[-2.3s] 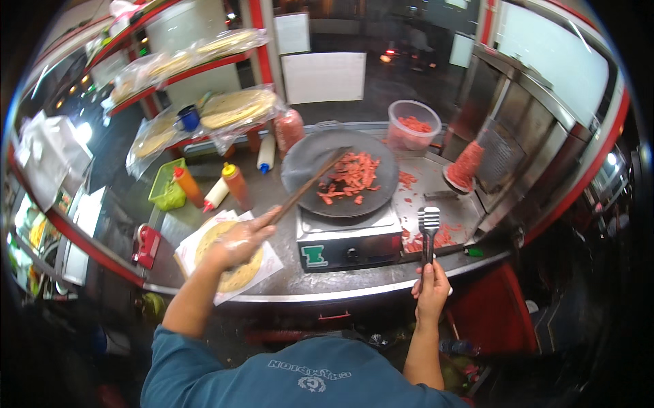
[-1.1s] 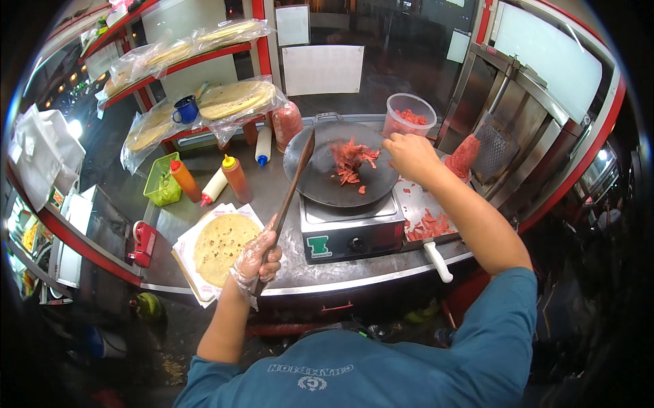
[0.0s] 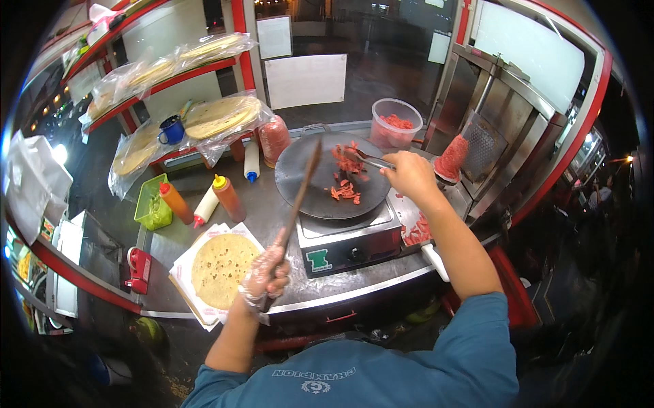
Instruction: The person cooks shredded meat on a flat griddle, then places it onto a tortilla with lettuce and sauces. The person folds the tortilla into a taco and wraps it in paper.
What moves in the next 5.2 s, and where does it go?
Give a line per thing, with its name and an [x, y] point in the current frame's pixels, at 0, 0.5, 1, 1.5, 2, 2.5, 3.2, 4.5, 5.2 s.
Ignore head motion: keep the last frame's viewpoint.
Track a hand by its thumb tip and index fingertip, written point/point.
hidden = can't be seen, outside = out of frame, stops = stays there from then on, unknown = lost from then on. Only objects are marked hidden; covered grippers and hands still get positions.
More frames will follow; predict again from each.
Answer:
metal tongs: [373, 160] [391, 165] [376, 180] [371, 164] [355, 158] [369, 164] [381, 178] [413, 204] [450, 192]
long dark-bladed knife: [295, 212] [319, 211] [274, 230] [286, 214] [296, 200] [292, 217] [280, 229] [333, 213] [434, 222]
pile of shredded meat: [345, 168] [349, 179] [343, 183] [348, 168] [350, 176] [346, 177] [402, 173] stops
left hand: [279, 250]/[283, 233] [298, 258]/[298, 241] [254, 270]/[259, 256] [278, 250]/[279, 234] [293, 244]/[292, 226] [293, 252]/[293, 235] [272, 263]/[272, 246] [317, 253]/[306, 233] [423, 251]/[415, 232]
right hand: [383, 173]/[391, 166] [396, 180]/[399, 185] [382, 186]/[385, 174] [384, 175]/[389, 166] [372, 168]/[374, 158] [384, 178]/[388, 170] [391, 189]/[394, 192] [390, 223]/[392, 210] [447, 206]/[448, 196]

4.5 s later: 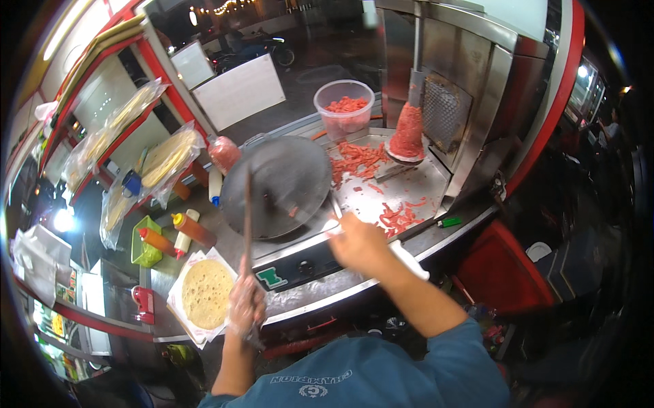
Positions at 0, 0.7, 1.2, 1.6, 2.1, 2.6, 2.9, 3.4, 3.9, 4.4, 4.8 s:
metal tongs: [336, 211] [401, 177] [405, 227] [385, 267] [390, 216] [358, 186] [338, 166] [413, 196] [388, 178] [342, 209] [342, 209]
long dark-bladed knife: [247, 240] [387, 218] [377, 218] stops
pale round tortilla: hidden hidden [121, 201] [126, 196] [123, 191] [84, 246] [169, 207] [266, 190] stops
clear plastic bag: [114, 209] [114, 209] [114, 209] [114, 209] [114, 209] [114, 209] [114, 209] [114, 209] [104, 206] [202, 331] [224, 362]
left hand: [255, 276]/[250, 254] [385, 251]/[378, 228] [127, 208]/[126, 207] [127, 206]/[128, 199] [103, 193]/[104, 184] [66, 213]/[64, 200] [138, 160]/[140, 152] [161, 208]/[159, 206] [89, 210]/[89, 209] [202, 365]/[203, 360] [228, 371]/[226, 353]
right hand: [335, 228]/[340, 212] [410, 192]/[411, 179] [418, 261]/[423, 248] [391, 298]/[400, 282] [388, 230]/[402, 218] [271, 178]/[274, 178] [363, 165]/[362, 160] [425, 213]/[429, 199] [400, 191]/[401, 174] [217, 344]/[210, 312] [227, 359]/[228, 349]

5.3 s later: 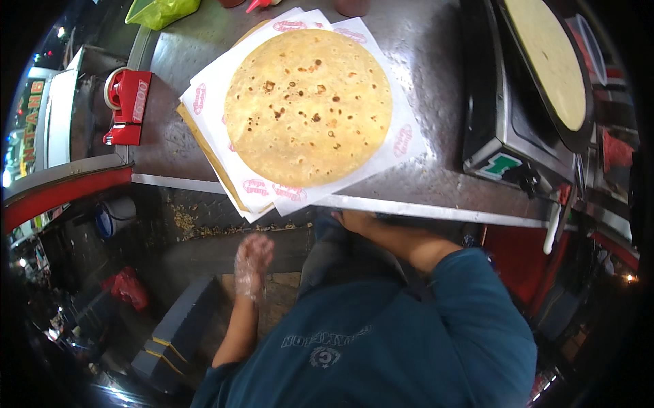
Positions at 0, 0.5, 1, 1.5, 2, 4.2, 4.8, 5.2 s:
metal tongs: [598, 177] [600, 173] [602, 168] [610, 123] hidden [489, 197] [408, 91] [381, 131]
handful of shredded lettuce: hidden hidden hidden hidden hidden outside [304, 86] [303, 114]
left hand: [259, 247]/[257, 237] [295, 257]/[291, 250] [263, 220]/[257, 217] [306, 231]/[299, 228] [285, 261]/[286, 260] outside [300, 85]/[308, 50] [269, 132]/[263, 79]
right hand: [334, 212]/[337, 201] [324, 213]/[324, 207] [578, 157]/[585, 148] [599, 100]/[594, 119] unknown

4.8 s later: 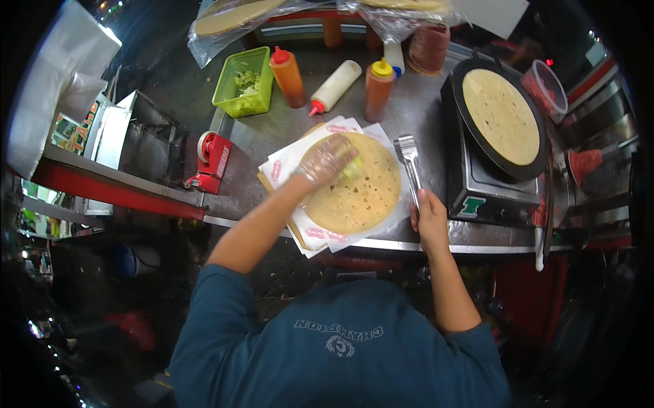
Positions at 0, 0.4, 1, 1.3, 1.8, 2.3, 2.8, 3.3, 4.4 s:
metal tongs: [411, 168] [391, 190] [404, 197] [405, 207] [410, 192] [414, 191] [356, 205] [378, 196] [418, 199]
handful of shredded lettuce: [352, 166] [349, 181] [361, 181] [343, 181] stops
handful of shredded lettuce: hidden hidden hidden [246, 82] [247, 85] [284, 125] [349, 180] [350, 181] [354, 182]
left hand: [344, 167]/[351, 143] [322, 196]/[321, 160] [351, 179]/[348, 169] [255, 70]/[252, 67] [249, 80]/[245, 73] [281, 120]/[281, 119] [281, 146]/[286, 144] [255, 91]/[251, 89] [243, 95]/[242, 92]
right hand: [419, 192]/[411, 200] [402, 218]/[411, 201] [413, 226]/[422, 210] [413, 241]/[424, 223] [413, 224]/[423, 208] [419, 217]/[425, 200] [372, 233]/[377, 210] [392, 225]/[394, 207] [424, 225]/[432, 208]

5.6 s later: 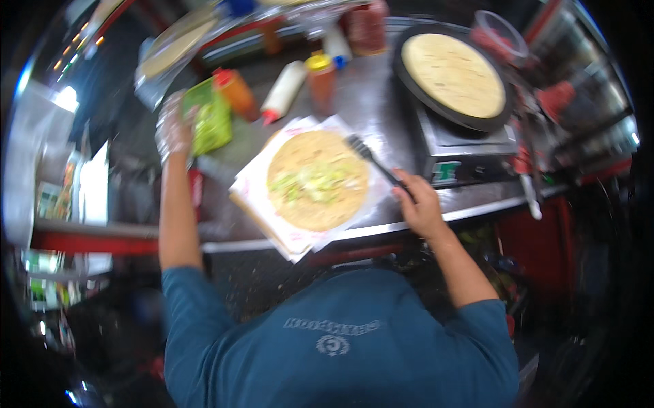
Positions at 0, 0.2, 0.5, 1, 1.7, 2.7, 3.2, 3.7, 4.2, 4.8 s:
metal tongs: [377, 164] [477, 103] [533, 110] [523, 118] [513, 116] [484, 64] [374, 189] [493, 111] [500, 85] [479, 89]
pile of shredded meat: hidden [514, 92] [514, 92] [514, 92] [514, 92] [514, 92] [514, 92] [514, 92] [514, 92] [497, 80]
portion of meat strips: hidden hidden hidden hidden hidden [452, 53] [321, 194] [320, 193] [307, 195] [307, 195]
left hand: [191, 108]/[183, 98] [205, 149]/[209, 148] [396, 270]/[414, 266] [460, 251]/[448, 247] [457, 257]/[446, 258] [290, 200]/[247, 172] [314, 216]/[300, 180] [305, 209]/[298, 202] [294, 199]/[279, 186] [309, 196]/[284, 174]
right hand: [399, 191]/[400, 171] [498, 146]/[490, 137] [540, 119]/[538, 126] [522, 145]/[529, 133] [517, 124]/[514, 131] [508, 90]/[500, 96] [398, 209]/[396, 199] [493, 150]/[495, 132] [500, 103]/[499, 99] [483, 102]/[480, 96]

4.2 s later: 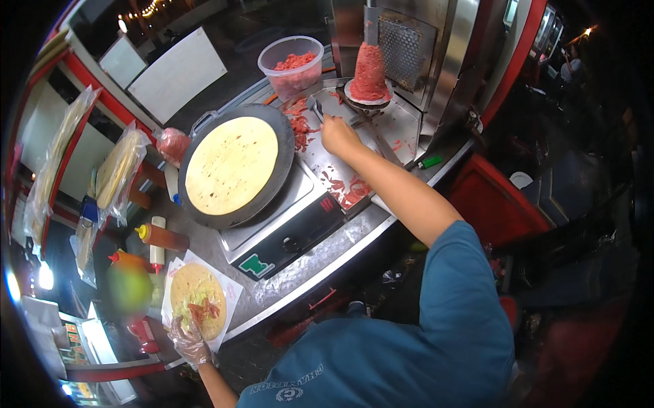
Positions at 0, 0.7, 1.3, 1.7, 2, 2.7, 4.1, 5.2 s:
metal tongs: [318, 110] [295, 136] [302, 112] [234, 152] [202, 312] [221, 307] [325, 126] [244, 156]
portion of meat strips: hidden hidden [287, 104] [218, 141] [199, 312] [209, 310] stops
left hand: [193, 321]/[180, 316] [192, 319]/[171, 310] [200, 377]/[187, 377] [193, 347]/[174, 342] [214, 327]/[181, 309] [211, 328]/[205, 319] [209, 325]/[202, 317] [199, 340]/[193, 336]
right hand: [327, 130]/[328, 124] [303, 147]/[303, 140] [314, 121]/[310, 118] [263, 155]/[253, 142] [227, 311]/[210, 304] [243, 317]/[230, 302] [336, 142]/[333, 137] [278, 171]/[267, 156]

